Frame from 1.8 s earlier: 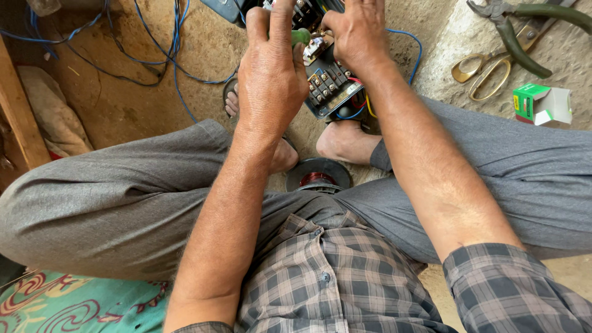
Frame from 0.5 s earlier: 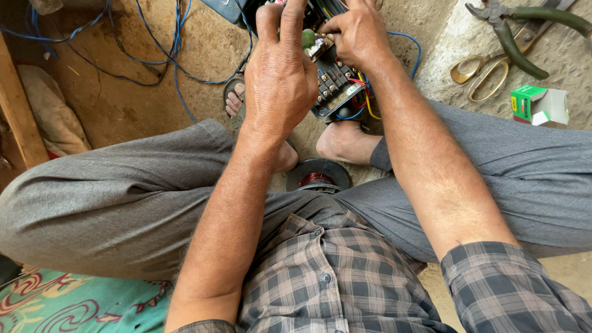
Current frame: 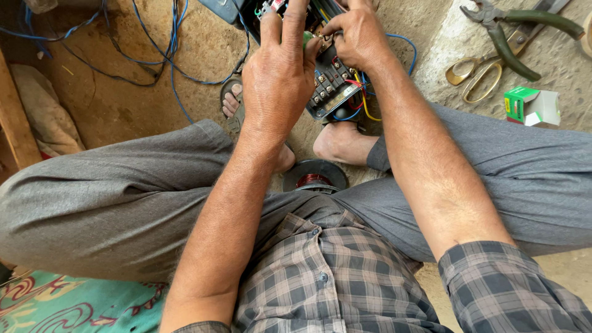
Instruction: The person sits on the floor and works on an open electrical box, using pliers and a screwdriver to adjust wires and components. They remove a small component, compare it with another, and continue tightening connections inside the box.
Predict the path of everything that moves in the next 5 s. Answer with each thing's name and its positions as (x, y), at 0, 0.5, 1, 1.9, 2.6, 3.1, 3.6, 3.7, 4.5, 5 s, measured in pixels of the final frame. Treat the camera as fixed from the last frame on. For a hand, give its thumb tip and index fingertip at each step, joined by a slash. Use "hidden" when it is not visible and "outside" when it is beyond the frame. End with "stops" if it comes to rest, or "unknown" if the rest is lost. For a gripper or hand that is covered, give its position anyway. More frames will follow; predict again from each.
green-handled screwdriver: (307, 39) hidden hidden (291, 40) hidden hidden (255, 63) (242, 73) (272, 45) (266, 58)
left hand: (317, 40)/outside (301, 62)/(333, 14) (296, 58)/(329, 3) (315, 56)/(304, 24) (309, 57)/(325, 28) (315, 62)/(329, 10) (322, 60)/(329, 15) (321, 58)/(328, 17) (324, 55)/(328, 8) (321, 56)/(327, 7)
right hand: (338, 37)/(326, 30) (339, 40)/(326, 30) (337, 41)/(325, 31) (305, 30)/(312, 14) (281, 66)/(274, 55) (273, 60)/(264, 55) (281, 75)/(269, 37) (270, 74)/(252, 50) (279, 53)/(293, 9) (284, 62)/(284, 34)

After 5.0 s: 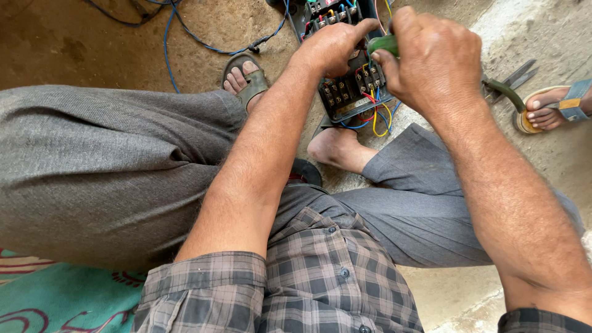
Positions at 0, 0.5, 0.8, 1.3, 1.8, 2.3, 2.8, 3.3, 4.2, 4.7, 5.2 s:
green-handled screwdriver: (382, 45) (465, 32) (453, 53) (436, 52) (423, 69) (411, 86) stops
open electrical starter box: (350, 74) (350, 74) (350, 74) (350, 74) (350, 74) (350, 74) (350, 74) (350, 74) (347, 53) (347, 47) (347, 47)
left hand: (349, 61)/(377, 23) (347, 49)/(375, 9) (330, 6)/outside (287, 41)/(278, 42) (289, 38)/(281, 43) (286, 25)/(283, 34) outside (278, 27)/(274, 32) (317, 68)/(312, 67) (307, 43)/(289, 24) (294, 6)/outside
right hand: (377, 55)/(403, 33) (480, 46)/(499, 30) (462, 57)/(478, 44) (456, 78)/(460, 61) (412, 52)/(409, 57) (490, 45)/(456, 49) (522, 49)/(502, 30) (404, 42)/(402, 46) (378, 79)/(383, 75) (444, 26)/(462, 24) (472, 3)/outside

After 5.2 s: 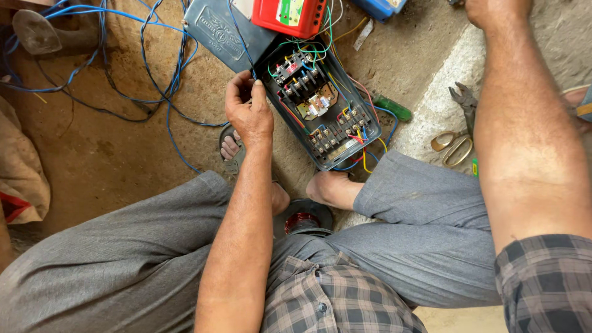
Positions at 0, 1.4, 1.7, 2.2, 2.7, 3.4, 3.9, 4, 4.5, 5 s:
hinged brass bracket with black contact block: hidden (430, 143) (422, 142) (428, 148) (440, 149) (428, 134) (418, 147) (418, 151) (435, 162) (446, 159)
left hand: (257, 82)/(250, 75) (384, 149)/(388, 97) (376, 134)/(381, 98) (373, 129)/(389, 127) (390, 148)/(393, 134) (387, 137)/(409, 114) (368, 125)/(406, 116) (363, 118)/(404, 118) (335, 110)/(396, 104) (392, 141)/(407, 127)
right hand: (469, 3)/outside (440, 167)/(478, 120) (453, 170)/(470, 137) (455, 172)/(477, 152) (492, 189)/(521, 166) (465, 160)/(493, 106) (441, 177)/(453, 148) (442, 180)/(458, 157) (457, 207)/(484, 166) (483, 197)/(503, 157)

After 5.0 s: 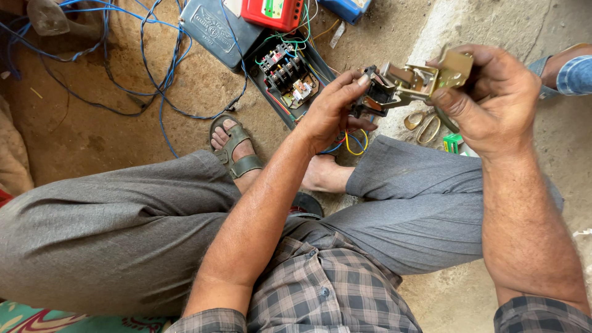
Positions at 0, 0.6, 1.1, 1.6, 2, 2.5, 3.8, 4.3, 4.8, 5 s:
hinged brass bracket with black contact block: (409, 83) (405, 82) (414, 69) (406, 68) (409, 70) (412, 84) (387, 96) (391, 88) (392, 88) (397, 88)
left hand: (363, 81)/(375, 76) (370, 108)/(357, 34) (372, 115)/(359, 47) (371, 102)/(365, 69) (378, 113)/(365, 56) (366, 124)/(368, 39) (357, 72)/(360, 47) (363, 84)/(359, 45) (367, 87)/(355, 48) (374, 109)/(360, 52)
right hand: (440, 93)/(451, 59) (457, 76)/(456, 70) (481, 62)/(465, 75) (463, 57)/(451, 72) (478, 62)/(460, 71) (484, 61)/(461, 78) (417, 83)/(419, 55) (426, 73)/(427, 54) (429, 71)/(433, 53) (441, 69)/(441, 52)

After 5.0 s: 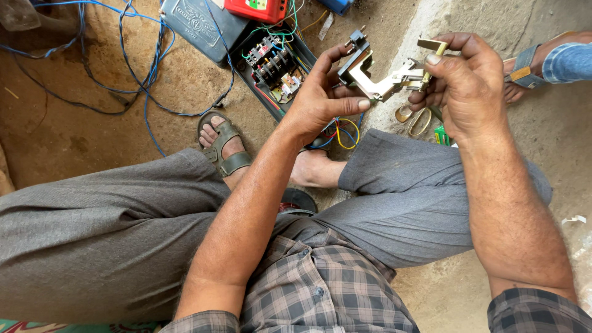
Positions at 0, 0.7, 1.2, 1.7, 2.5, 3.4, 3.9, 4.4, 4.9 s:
hinged brass bracket with black contact block: (390, 81) (388, 87) (399, 80) (387, 74) (385, 73) (375, 72) (371, 63) (374, 50) (369, 57)
left hand: (367, 104)/(351, 46) (359, 101)/(365, 65) (367, 110)/(365, 76) (371, 112)/(358, 70) (357, 110)/(353, 72) (341, 98)/(342, 63) (340, 84)/(337, 55) (339, 64)/(347, 60) (328, 59)/(341, 68)
right hand: (434, 61)/(434, 43) (429, 62)/(432, 53) (437, 51)/(453, 38) (417, 65)/(429, 46) (426, 70)/(429, 42) (403, 92)/(409, 54) (397, 93)/(406, 58) (388, 105)/(404, 36) (390, 103)/(393, 49)

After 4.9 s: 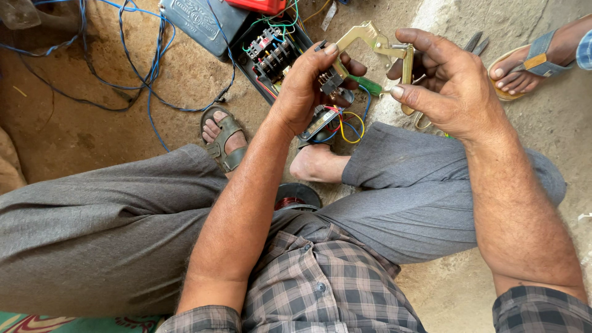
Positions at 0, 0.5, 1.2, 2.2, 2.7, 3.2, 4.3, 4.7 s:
hinged brass bracket with black contact block: (375, 46) (372, 66) (385, 82) (368, 52) (376, 43) (380, 46) (372, 73) (377, 69)
left hand: (331, 48)/(345, 58) (336, 67)/(342, 50) (348, 105)/(355, 66) (322, 46)/(327, 26) (330, 48)/(355, 38) (334, 53)/(353, 42) (347, 93)/(355, 60) (340, 86)/(353, 51)
right hand: (396, 94)/(400, 37) (405, 88)/(399, 51) (410, 103)/(415, 53) (385, 101)/(396, 45) (402, 81)/(411, 29) (391, 85)/(410, 35) (407, 84)/(410, 53) (408, 85)/(422, 57)

